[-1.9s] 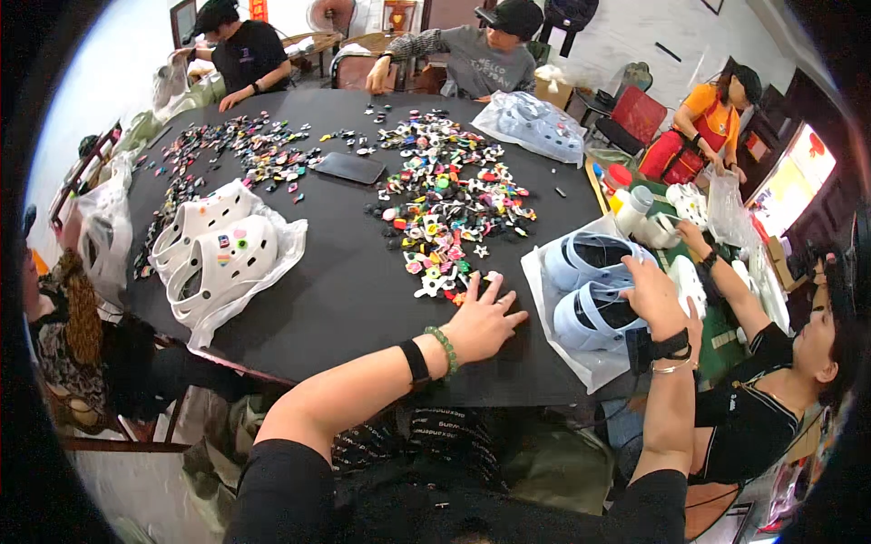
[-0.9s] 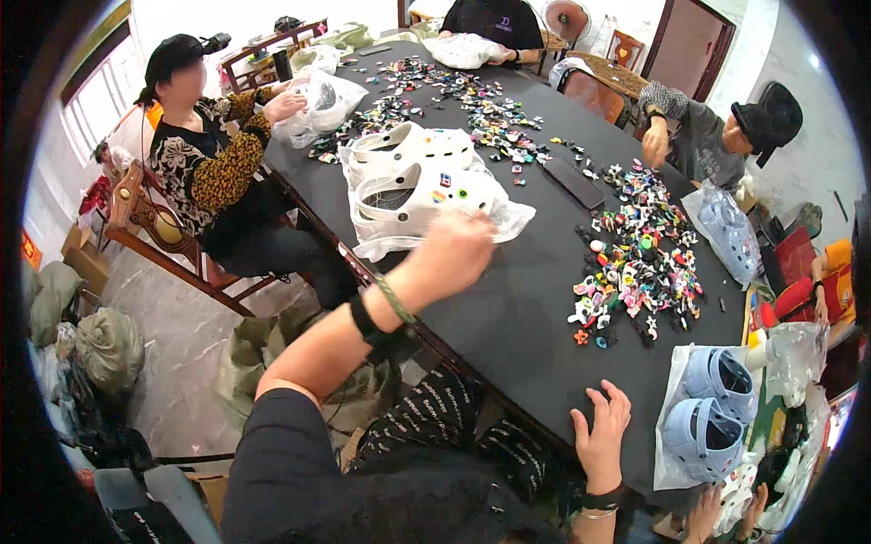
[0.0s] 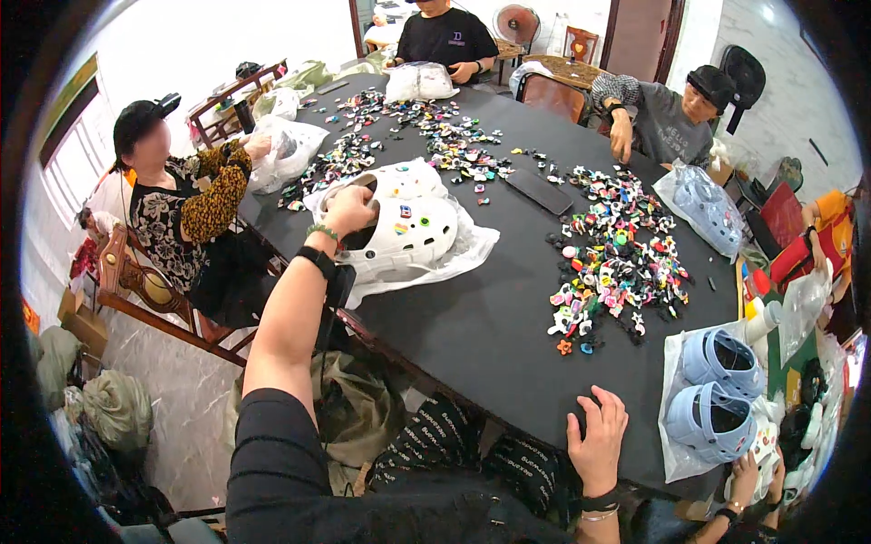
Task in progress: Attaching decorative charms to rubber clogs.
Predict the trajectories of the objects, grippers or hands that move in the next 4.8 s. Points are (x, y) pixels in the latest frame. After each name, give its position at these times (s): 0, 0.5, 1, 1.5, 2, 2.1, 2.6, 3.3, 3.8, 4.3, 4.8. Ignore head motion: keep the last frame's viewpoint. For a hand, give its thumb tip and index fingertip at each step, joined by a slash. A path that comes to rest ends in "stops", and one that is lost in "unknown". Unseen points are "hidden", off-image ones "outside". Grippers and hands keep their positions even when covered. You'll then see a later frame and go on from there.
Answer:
white clog with rainbow heart charm: (397, 231) (431, 339) (454, 374) (444, 370) (458, 363) (465, 364) (471, 365) (474, 362) (474, 362) (470, 356) (470, 354)
white clog with dark green charm: (388, 188) (447, 263) (475, 299) (482, 287) stops
clear plastic bag: (429, 261) (439, 305) (472, 323) stops
pink heart charm: hidden (467, 336) (489, 376) (506, 361) (506, 361) (506, 361) (522, 360) hidden hidden hidden hidden
left hand: (377, 207)/(368, 198) (399, 299)/(403, 292) (426, 325)/(452, 303) (406, 327)/(403, 311) (467, 335)/(475, 341) (476, 346)/(484, 342) (488, 354)/(502, 337) (493, 353)/(507, 334) (492, 354)/(505, 332) (485, 360)/(504, 335) (472, 357)/(492, 329)
right hand: (573, 419)/(584, 402) (572, 420)/(584, 403) (564, 418)/(572, 397) (496, 418)/(502, 377) (518, 397)/(520, 361) (528, 397)/(532, 363) (534, 370)/(518, 347) (529, 364)/(523, 350) (524, 363)/(520, 348) (510, 376)/(518, 365) (506, 374)/(517, 366)

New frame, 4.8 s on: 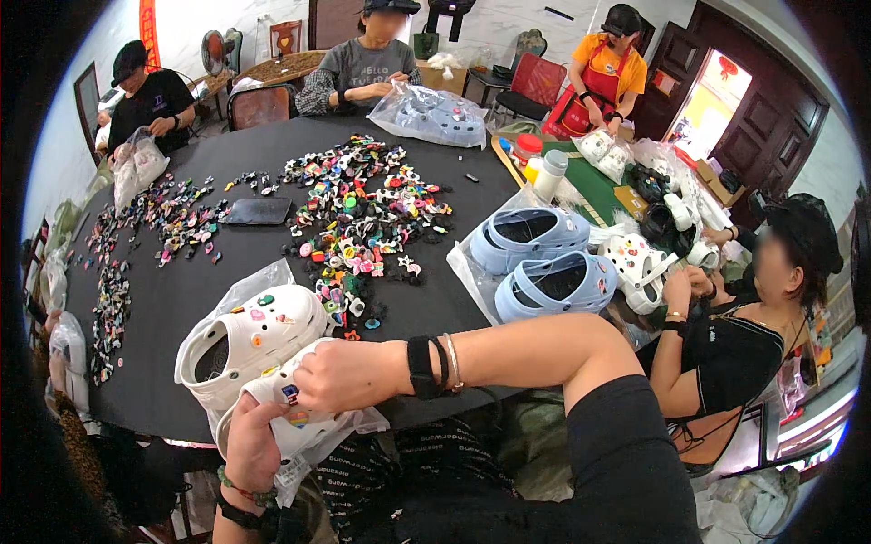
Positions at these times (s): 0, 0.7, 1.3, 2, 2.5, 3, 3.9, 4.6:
left hand: (283, 409)/(282, 372) (289, 413)/(287, 375) (300, 403)/(302, 369) (298, 386)/(301, 365) (286, 382)/(286, 360) (258, 370)/(269, 356) (270, 362)/(297, 357) (280, 389)/(294, 379)
right hand: (320, 402)/(324, 388) (336, 392)/(340, 386) (341, 379)/(341, 372) (337, 384)/(342, 376) (341, 361)/(340, 355) (372, 300)/(375, 298) (353, 396)/(354, 366) (353, 394)/(359, 369)

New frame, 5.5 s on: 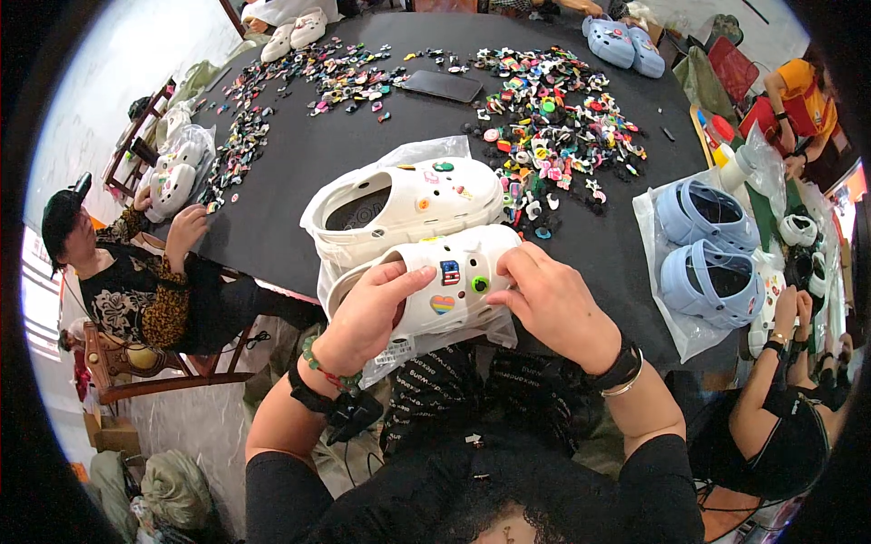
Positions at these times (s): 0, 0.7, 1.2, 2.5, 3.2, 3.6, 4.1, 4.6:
white clog with rainbow heart charm: (435, 283) (429, 284) (426, 286) (426, 281) (295, 220) (455, 193) (746, 250) (724, 290)
white clog with dark green charm: (408, 204) (408, 204) (408, 204) (403, 194) (257, 124) (426, 59) (746, 160) (727, 226)
clear plastic bag: (412, 246) (412, 246) (412, 246) (412, 246) (483, 232) (723, 244) (716, 322) (716, 322)
left hand: (431, 268)/(443, 263) (430, 270)/(443, 257) (431, 273)/(445, 268) (353, 254)/(351, 242) (250, 250)/(239, 220) (366, 199)/(359, 157) (710, 182)/(706, 175) (702, 266)/(708, 238)
right hand: (495, 296)/(509, 273) (459, 279)/(465, 255) (459, 284)/(460, 262) (520, 270)/(530, 258) (573, 246)/(587, 241) (735, 292)/(745, 293) (714, 330)/(742, 328) (713, 349)/(735, 343)

